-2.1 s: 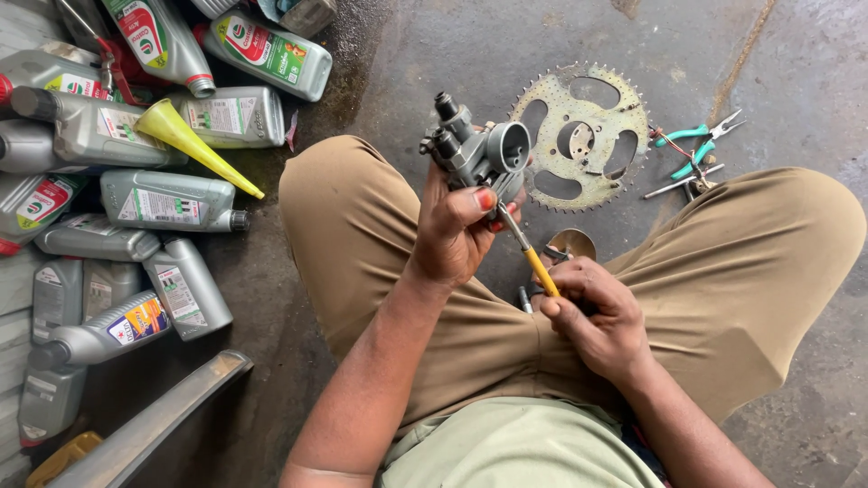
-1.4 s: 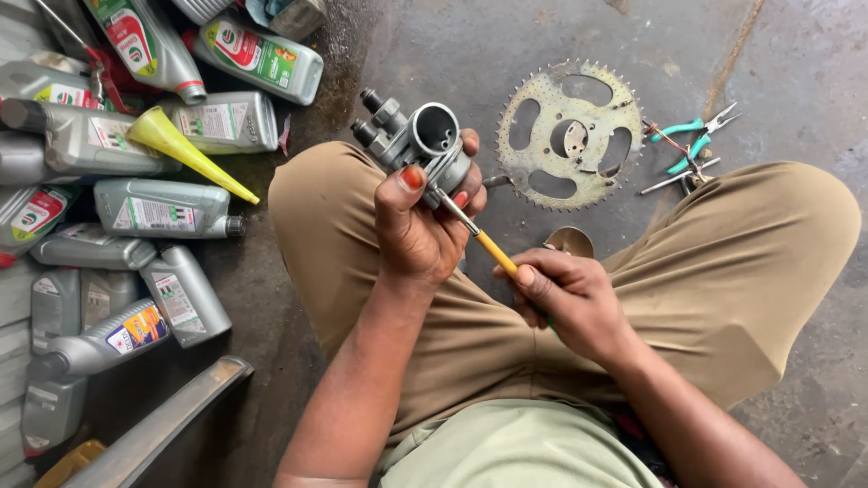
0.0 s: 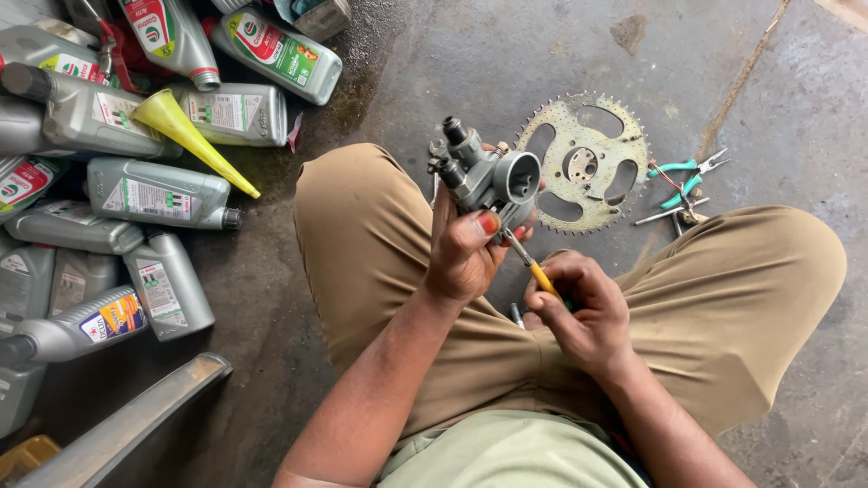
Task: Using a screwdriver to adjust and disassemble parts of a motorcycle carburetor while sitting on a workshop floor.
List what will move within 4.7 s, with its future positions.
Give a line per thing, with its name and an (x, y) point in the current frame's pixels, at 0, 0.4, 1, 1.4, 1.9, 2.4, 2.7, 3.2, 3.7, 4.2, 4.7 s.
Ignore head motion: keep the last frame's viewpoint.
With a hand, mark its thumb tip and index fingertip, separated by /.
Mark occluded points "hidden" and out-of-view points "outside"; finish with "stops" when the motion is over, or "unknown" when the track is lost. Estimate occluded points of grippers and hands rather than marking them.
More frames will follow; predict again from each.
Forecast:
grey metal carburetor: (491, 179) (489, 169) (502, 176) (511, 182) (519, 187) (533, 197) (534, 198) (526, 192) (499, 173) stops
green and yellow screwdriver: (545, 282) (540, 279) (545, 280) (546, 306) (542, 314) (546, 325) (543, 325) (539, 316) (548, 293) (548, 291) (552, 287)
left hand: (488, 220)/(495, 152) (488, 207)/(500, 148) (503, 212)/(516, 161) (512, 221)/(520, 174) (517, 218)/(537, 180) (529, 230)/(548, 196) (526, 233)/(561, 222) (522, 217)/(551, 189) (490, 184)/(528, 182) (493, 183)/(528, 179) (492, 183)/(534, 183)
right hand: (544, 290)/(537, 281) (536, 286)/(532, 275) (543, 275)/(533, 275) (531, 291)/(534, 286) (527, 289)/(532, 280) (536, 290)/(538, 283) (550, 289)/(528, 286) (526, 371)/(544, 331) (561, 352)/(573, 314) stops

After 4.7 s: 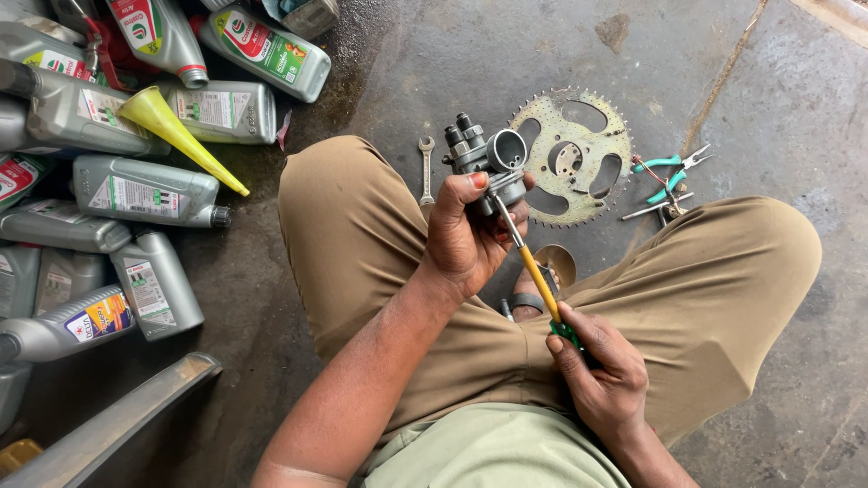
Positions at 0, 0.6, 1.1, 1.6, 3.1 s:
green and yellow screwdriver: (540, 281) (541, 293) (538, 305) (545, 328) (543, 315)
left hand: (478, 177)/(520, 177) (489, 194)/(520, 160) (488, 205)/(523, 174) (475, 212)/(518, 180) (478, 212)/(516, 177)
right hand: (552, 342)/(563, 306) (568, 346)/(569, 315) (569, 345)/(553, 323) (584, 359)/(559, 344) (547, 333)/(540, 329)

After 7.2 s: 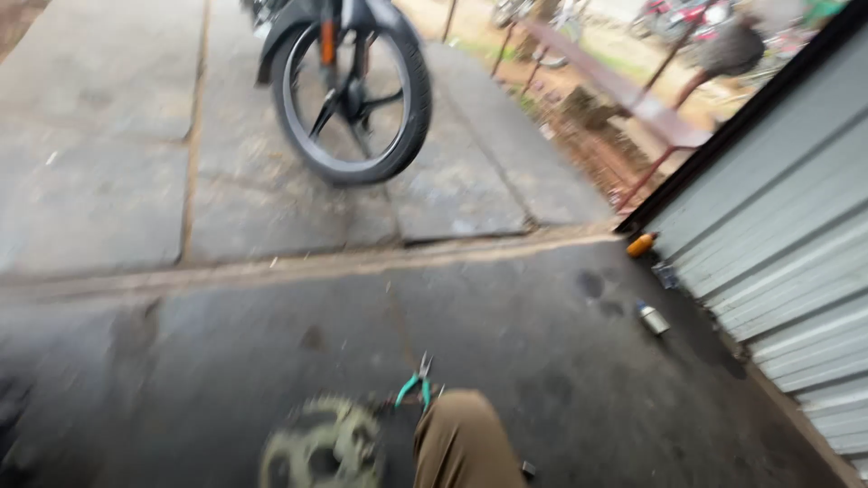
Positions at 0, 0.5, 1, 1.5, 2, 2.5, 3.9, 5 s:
green and yellow screwdriver: hidden outside outside outside outside (362, 346) (336, 484) (326, 484)

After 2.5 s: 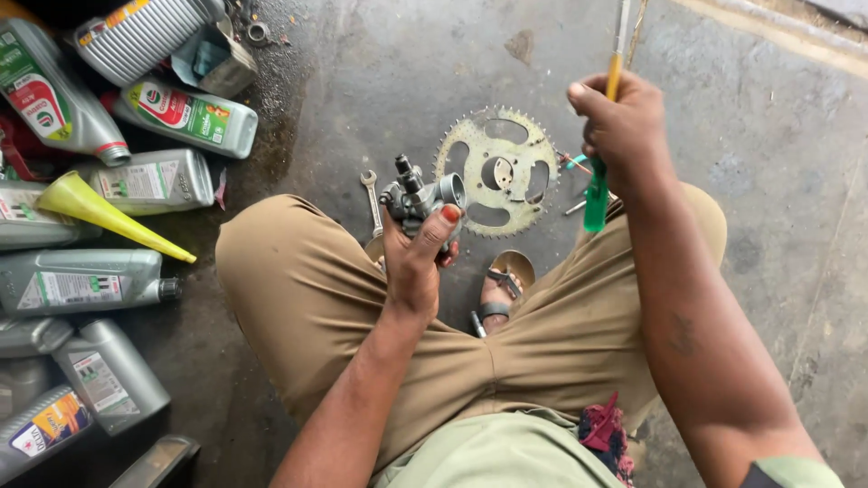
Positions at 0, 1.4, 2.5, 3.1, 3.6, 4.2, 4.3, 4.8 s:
grey metal carburetor: (423, 201) (443, 203) (444, 206) (450, 203) (424, 197) (430, 201) (432, 203) (435, 208)
green and yellow screwdriver: (608, 108) (523, 229) (513, 224) (516, 226) (635, 152) (522, 193) (518, 197) (534, 179)
left hand: (443, 211)/(433, 199) (432, 191)/(434, 169) (430, 190)/(452, 190) (442, 187)/(456, 184) (414, 184)/(435, 188) (419, 188)/(431, 182) (419, 187)/(433, 183) (420, 195)/(444, 188)
right hand: (575, 97)/(576, 101) (476, 226)/(475, 193) (474, 219)/(468, 196) (482, 214)/(474, 194) (597, 132)/(604, 118) (513, 201)/(510, 198) (517, 203)/(513, 200) (522, 188)/(521, 184)

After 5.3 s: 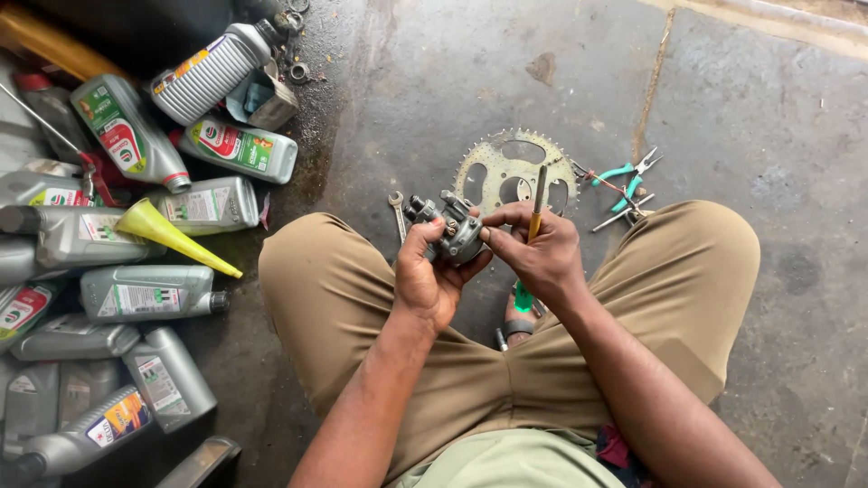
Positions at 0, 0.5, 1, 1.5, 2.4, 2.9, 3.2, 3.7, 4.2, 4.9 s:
grey metal carburetor: (449, 228) (450, 227) (451, 229) (452, 228) (453, 224) (454, 224) (452, 222) (447, 222) (435, 218) (428, 214)
green and yellow screwdriver: (533, 236) (534, 234) (538, 241) (535, 246) (544, 232) (529, 236) (525, 240) (595, 163) (554, 150) (559, 180)
left hand: (434, 221)/(459, 210) (432, 216)/(458, 215) (430, 214)/(464, 211) (430, 215)/(464, 211) (449, 221)/(459, 209) (477, 235)/(437, 194) (467, 233)/(449, 214) (466, 231)/(435, 212) (452, 226)/(434, 215) (444, 221)/(431, 212)
right hand: (486, 234)/(488, 222) (489, 234)/(487, 219) (499, 239)/(492, 229) (498, 238)/(494, 229) (507, 216)/(502, 214) (489, 224)/(488, 223) (485, 230)/(483, 226) (567, 163)/(569, 147) (559, 151)/(541, 136) (540, 178)/(538, 172)

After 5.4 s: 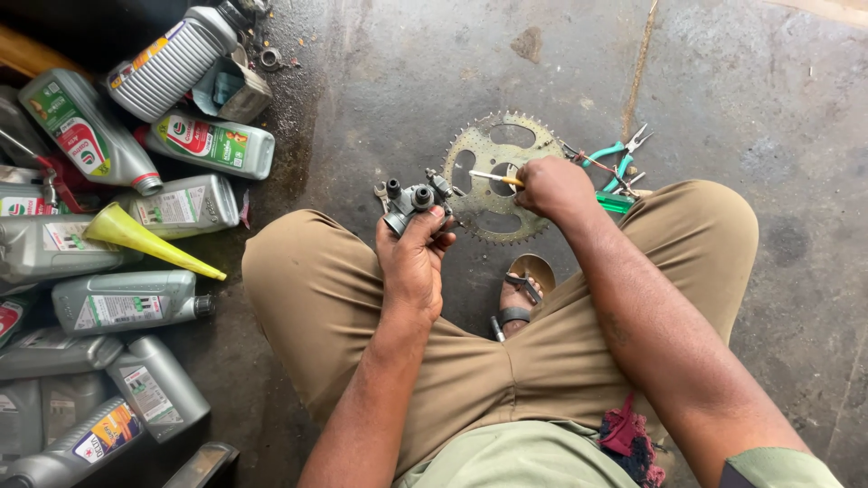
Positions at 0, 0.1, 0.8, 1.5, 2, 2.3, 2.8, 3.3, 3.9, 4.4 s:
grey metal carburetor: (418, 203) (417, 205) (426, 202) (424, 204) (415, 201) (423, 201) (416, 201) (419, 200) (410, 201) (370, 197)
green and yellow screwdriver: (547, 190) (544, 188) (500, 216) (495, 212) (503, 211) (493, 211) (491, 209) (496, 211) (545, 199) (456, 201)
left hand: (434, 211)/(419, 203) (434, 212)/(419, 203) (443, 210)/(441, 202) (438, 209)/(437, 202) (423, 204)/(425, 201) (434, 206)/(438, 200) (429, 208)/(432, 202) (431, 206)/(434, 199) (407, 201)/(426, 194) (356, 207)/(394, 179)
right hand: (522, 201)/(522, 192) (522, 198)/(520, 188) (471, 217)/(469, 203) (457, 219)/(464, 210) (471, 218)/(462, 209) (456, 214)/(460, 204) (451, 216)/(459, 206) (455, 215)/(459, 204) (530, 155)/(517, 160) (465, 232)/(457, 204)

